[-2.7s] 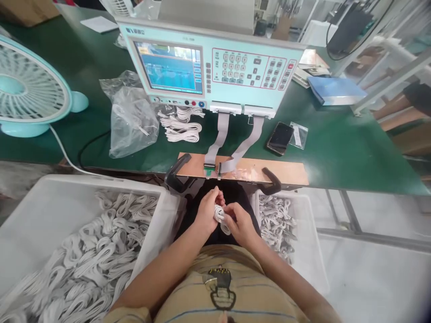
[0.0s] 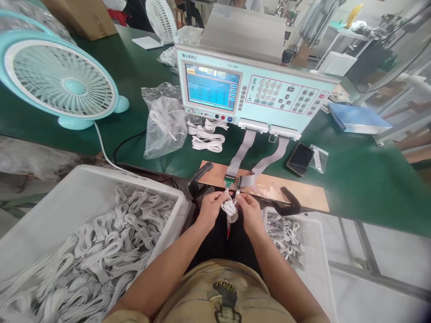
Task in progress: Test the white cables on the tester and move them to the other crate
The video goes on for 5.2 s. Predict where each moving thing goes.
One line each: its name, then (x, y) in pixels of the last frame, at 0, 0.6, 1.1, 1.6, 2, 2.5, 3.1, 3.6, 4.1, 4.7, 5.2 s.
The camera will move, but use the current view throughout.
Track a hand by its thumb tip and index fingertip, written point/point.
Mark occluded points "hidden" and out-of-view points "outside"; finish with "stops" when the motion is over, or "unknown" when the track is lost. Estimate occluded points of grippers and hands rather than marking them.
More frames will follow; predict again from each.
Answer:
coiled white cable: (230, 208) (229, 207) (229, 207) (225, 207) (229, 208) (235, 221) hidden hidden hidden hidden hidden
coiled white cable: hidden hidden hidden (129, 216) (198, 223) (225, 231) (245, 234) (251, 222) (239, 233) (238, 218) (236, 212)
coiled white cable: hidden hidden hidden (126, 227) (180, 231) (213, 233) (214, 231) (215, 230) (224, 237) (220, 230) (216, 224)
left hand: (230, 193)/(232, 198) (144, 220)/(140, 217) (145, 215)/(144, 216) (132, 199)/(133, 199) (206, 197)/(208, 202) (235, 202)/(231, 210) (246, 209)/(243, 211) (246, 239)/(248, 239) (237, 214)/(236, 218) (237, 208)/(237, 207) (231, 202)/(232, 200)
right hand: (238, 195)/(237, 198) (235, 196)/(237, 196) (235, 196)/(237, 196) (235, 195)/(234, 197) (238, 195)/(234, 197) (241, 205)/(242, 213) (242, 232)/(238, 234) (247, 221)/(244, 223) (245, 234)/(236, 230) (244, 204)/(240, 207) (238, 198)/(237, 201)

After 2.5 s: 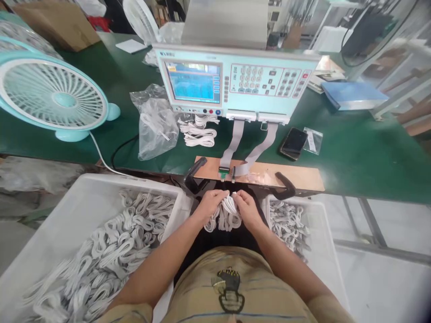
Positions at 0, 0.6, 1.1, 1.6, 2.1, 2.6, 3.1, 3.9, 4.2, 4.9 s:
coiled white cable: (223, 220) (242, 221) (247, 210) (236, 220) (234, 207) (232, 201) stops
coiled white cable: (211, 223) (213, 221) (213, 220) (222, 226) (218, 220) (214, 214) (216, 211) (220, 206) (217, 209) (218, 211)
left hand: (229, 192)/(227, 200) (240, 197)/(239, 199) (243, 225)/(246, 225) (233, 203)/(232, 207) (232, 198)/(232, 196) (226, 192)/(227, 191) unknown
right hand: (236, 194)/(238, 202) (239, 219)/(236, 222) (244, 209)/(242, 211) (242, 221)/(233, 218) (238, 193)/(236, 196) (232, 187)/(231, 190) (231, 185)/(232, 188) (231, 185)/(229, 186) (231, 184)/(228, 184) (231, 184)/(230, 188)

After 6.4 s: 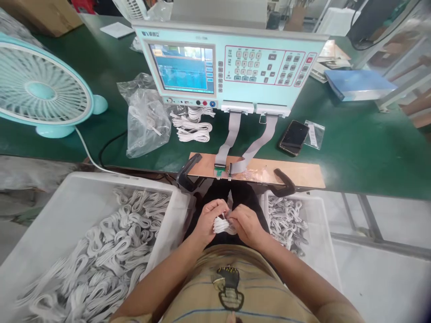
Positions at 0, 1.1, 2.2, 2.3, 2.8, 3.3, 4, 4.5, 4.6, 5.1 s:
coiled white cable: (224, 225) (228, 199) (224, 197) (222, 196) (223, 196) (223, 195) (227, 197) hidden hidden hidden
coiled white cable: hidden hidden hidden hidden hidden hidden (213, 202) (224, 224) (229, 226) (225, 229)
coiled white cable: hidden hidden hidden hidden hidden hidden (205, 214) (212, 235) (218, 236) (221, 241)
left hand: (227, 205)/(225, 214) (222, 188)/(223, 195) (129, 225)/(131, 217) (119, 245)/(125, 234) (137, 253)/(140, 243) unknown
right hand: (231, 219)/(226, 220) (228, 182)/(226, 184) (225, 184)/(227, 182) (224, 184)/(227, 183) (226, 183)/(227, 182) (227, 181)/(225, 182) (228, 182)/(226, 186) (265, 214)/(266, 212) (252, 217)/(250, 214) (230, 226)/(228, 225)

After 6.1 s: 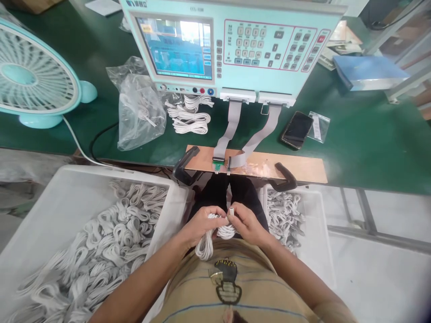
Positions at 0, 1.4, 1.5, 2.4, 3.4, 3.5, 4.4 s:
coiled white cable: (226, 230) (223, 191) (223, 192) (222, 192) (224, 193) (223, 192) hidden
coiled white cable: (205, 243) (208, 206) (209, 206) (217, 206) (212, 208) (213, 207) (230, 217)
left hand: (229, 221)/(226, 220) (218, 179)/(220, 186) (218, 178)/(220, 186) (217, 178)/(221, 183) (219, 175)/(218, 184) (218, 175)/(218, 184) (233, 198)/(233, 199)
right hand: (231, 216)/(231, 220) (226, 177)/(224, 180) (226, 177)/(224, 180) (225, 177)/(222, 177) (225, 176)/(222, 179) (225, 176)/(222, 179) (233, 207)/(230, 210)

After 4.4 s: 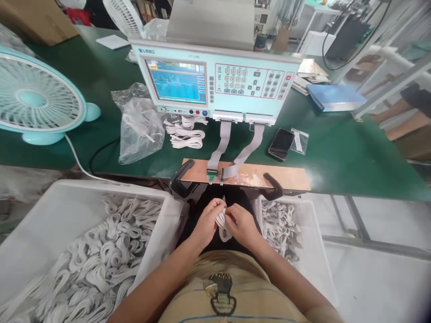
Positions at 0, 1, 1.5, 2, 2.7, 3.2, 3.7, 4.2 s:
coiled white cable: (223, 225) (219, 204) (218, 202) (219, 201) (221, 201) (219, 201) stops
left hand: (225, 206)/(225, 208) (211, 193)/(215, 196) (209, 187)/(210, 198) (209, 187)/(210, 197) (115, 219)/(114, 215) (123, 233)/(123, 230) (137, 214)/(134, 214) (88, 207)/(83, 206)
right hand: (225, 216)/(223, 219) (220, 190)/(220, 194) (220, 189)/(219, 192) (220, 189)/(219, 192) (220, 189)/(222, 187) (217, 190)/(220, 187) (217, 191)/(222, 186) (217, 188)/(216, 189)

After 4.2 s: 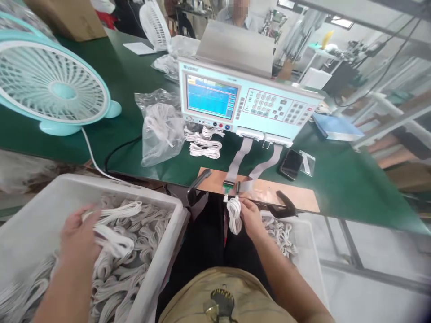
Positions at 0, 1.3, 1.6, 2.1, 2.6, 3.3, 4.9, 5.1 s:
coiled white cable: (116, 214) (245, 234) (239, 238) (237, 228) (237, 217) stops
coiled white cable: (113, 241) (228, 248) (218, 263) (226, 252) (213, 244) (213, 233) (226, 234) (228, 228)
left hand: (103, 208)/(95, 206) (240, 224)/(240, 219) (239, 230)/(240, 232) (237, 218)/(232, 221) (229, 216)/(231, 206) (229, 202)/(228, 212) (233, 199)/(229, 207) (237, 199)/(231, 206)
right hand: (236, 201)/(233, 202) (252, 231)/(245, 239) (247, 238)/(245, 238) (244, 216)/(241, 221) (239, 204)/(235, 207) (239, 200)/(236, 204) (243, 199)/(237, 205) (245, 199)/(238, 204)

